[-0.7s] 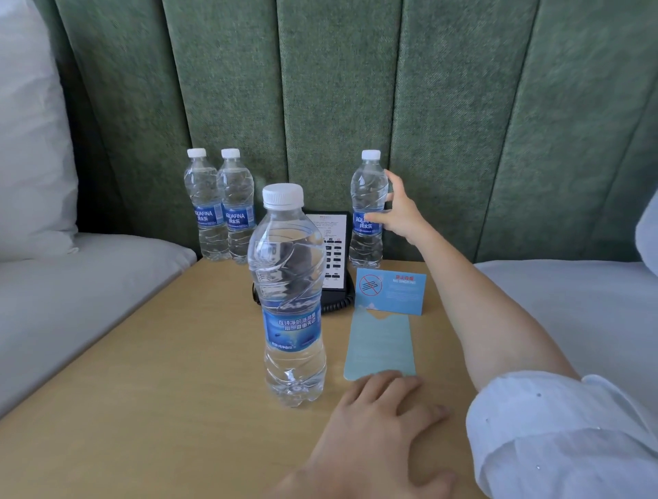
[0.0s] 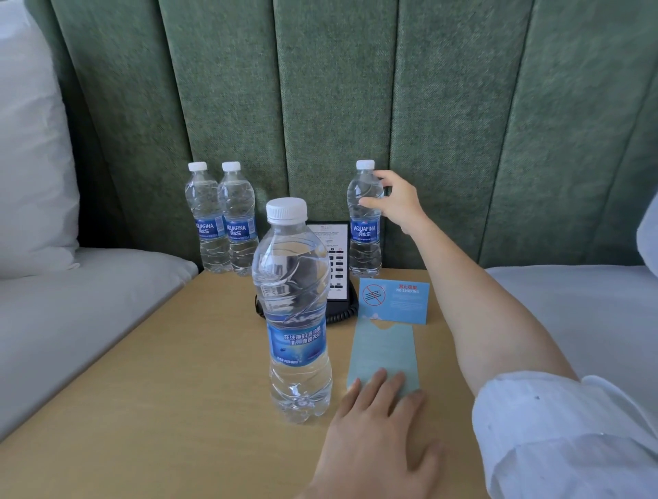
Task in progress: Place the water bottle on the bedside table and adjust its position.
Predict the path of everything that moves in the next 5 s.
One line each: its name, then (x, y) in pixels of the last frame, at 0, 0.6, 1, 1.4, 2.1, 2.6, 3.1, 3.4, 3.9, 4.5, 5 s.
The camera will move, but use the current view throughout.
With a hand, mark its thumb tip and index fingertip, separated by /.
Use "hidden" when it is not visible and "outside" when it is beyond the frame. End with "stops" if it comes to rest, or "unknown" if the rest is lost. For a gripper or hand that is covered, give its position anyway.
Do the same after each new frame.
clear water bottle with blue label: (295, 318) (295, 318) (295, 318) (295, 318) (292, 317) (284, 326) (276, 334) (273, 337) (272, 341) (379, 204) (422, 203)
left hand: (444, 463)/(430, 417) (439, 461)/(424, 416) (441, 458)/(442, 402) outside/(363, 494) (235, 476)/(250, 412) (232, 477)/(248, 416) (234, 474)/(248, 413) (234, 474)/(248, 413) (238, 469)/(254, 406) (328, 407)/(328, 353) (327, 384)/(348, 333)
right hand: (361, 201)/(372, 175) (373, 209)/(393, 177) (432, 241)/(436, 204) (390, 345)/(390, 280) (272, 304)/(310, 252) (272, 306)/(304, 240) (281, 308)/(304, 250) (279, 303)/(313, 257) (268, 308)/(307, 246) (368, 160)/(395, 124) (412, 182)/(439, 156)

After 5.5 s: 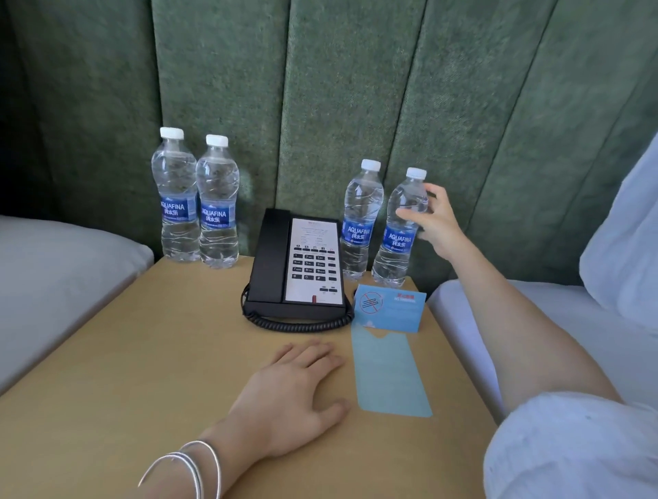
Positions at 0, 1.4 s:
left hand: (346, 404)/(353, 344) (287, 427)/(284, 373)
right hand: (396, 216)/(416, 190) (330, 407)/(337, 344)

